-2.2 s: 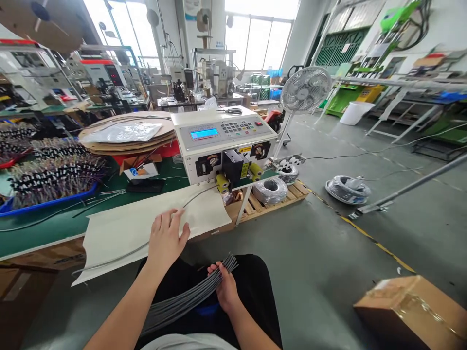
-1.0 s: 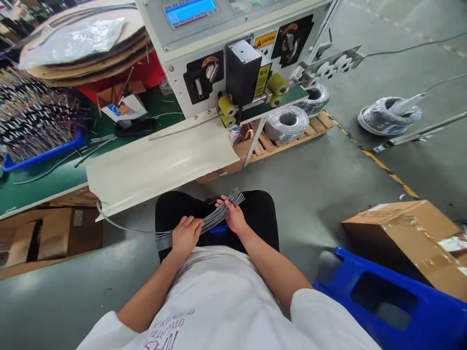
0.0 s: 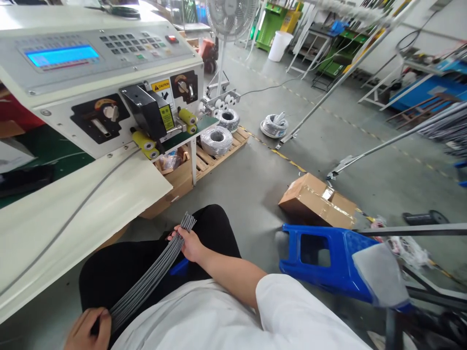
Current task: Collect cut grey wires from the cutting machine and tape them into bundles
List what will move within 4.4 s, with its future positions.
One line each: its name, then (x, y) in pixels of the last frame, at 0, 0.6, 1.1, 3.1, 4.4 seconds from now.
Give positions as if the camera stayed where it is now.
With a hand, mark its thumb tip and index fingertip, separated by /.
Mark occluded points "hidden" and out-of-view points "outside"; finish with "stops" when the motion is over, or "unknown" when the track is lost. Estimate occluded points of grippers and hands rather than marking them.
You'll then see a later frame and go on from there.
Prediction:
single grey wire: (66, 224) (66, 224) (49, 245) hidden hidden
single grey wire: hidden hidden hidden (55, 230) (94, 257)
left hand: (105, 313)/(107, 313) (105, 267)/(106, 250) (91, 235)/(65, 219) (112, 310)/(119, 304) (88, 265)/(89, 260)

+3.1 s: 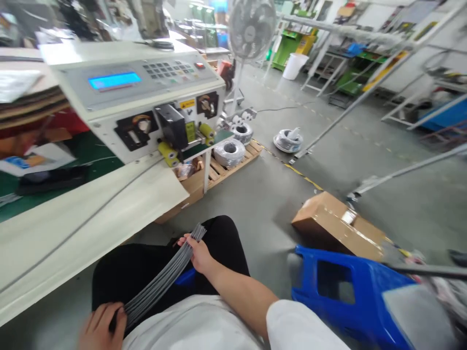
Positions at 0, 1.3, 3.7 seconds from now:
bundle of cut grey wires: (162, 280) (154, 286) (167, 282)
single grey wire: (80, 227) (108, 257) hidden
left hand: (118, 315)/(125, 310) (107, 264)/(108, 259) (130, 227)/(106, 203)

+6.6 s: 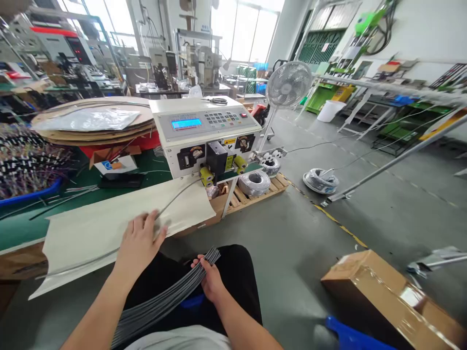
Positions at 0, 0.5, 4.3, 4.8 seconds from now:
bundle of cut grey wires: (169, 299) (166, 296) (187, 284) (179, 293)
single grey wire: (142, 230) (130, 251) hidden hidden
left hand: (164, 229)/(156, 211) (131, 257)/(133, 248) (171, 301)/(168, 298) unknown

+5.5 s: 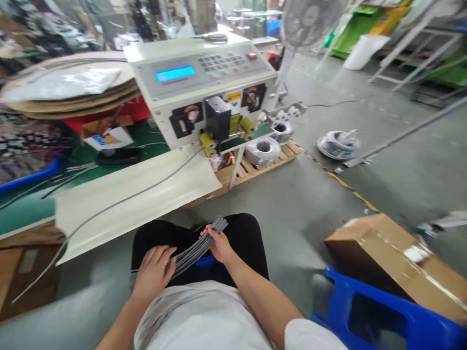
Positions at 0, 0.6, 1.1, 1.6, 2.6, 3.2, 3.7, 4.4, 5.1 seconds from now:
bundle of cut grey wires: (190, 256) (179, 262) (177, 263) (183, 257) (181, 260) (182, 261) (177, 266) (184, 254) (180, 263)
single grey wire: (117, 203) (145, 206) (148, 227) (125, 288) hidden hidden hidden hidden hidden
single grey wire: hidden hidden hidden hidden (96, 205) (96, 205) (141, 210) (127, 273) hidden
left hand: (171, 259)/(175, 250) (168, 198)/(155, 180) (148, 231)/(149, 226) (172, 270)/(173, 269) (145, 274)/(146, 267) (163, 260)/(165, 251) (169, 201)/(156, 183) (175, 265)/(174, 264) unknown

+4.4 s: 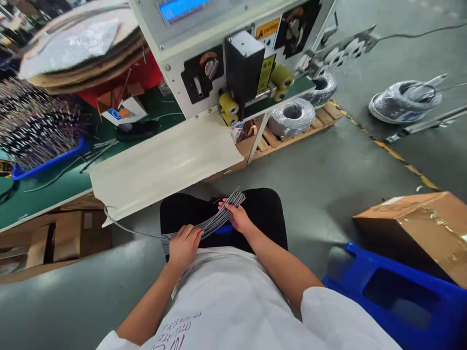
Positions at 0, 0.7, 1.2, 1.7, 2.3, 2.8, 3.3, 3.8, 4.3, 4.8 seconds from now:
single grey wire: hidden (195, 172) (195, 172) (195, 172) hidden hidden (197, 239) (157, 248) hidden hidden

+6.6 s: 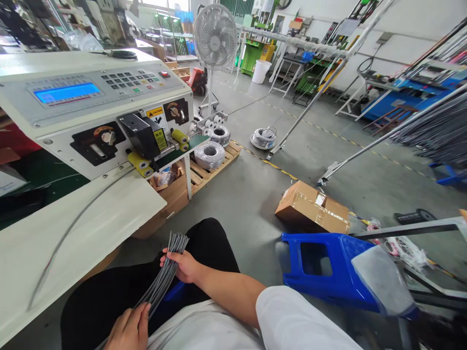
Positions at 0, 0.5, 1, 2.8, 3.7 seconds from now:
bundle of cut grey wires: (157, 289) (149, 302) (148, 299) (163, 281) (149, 294)

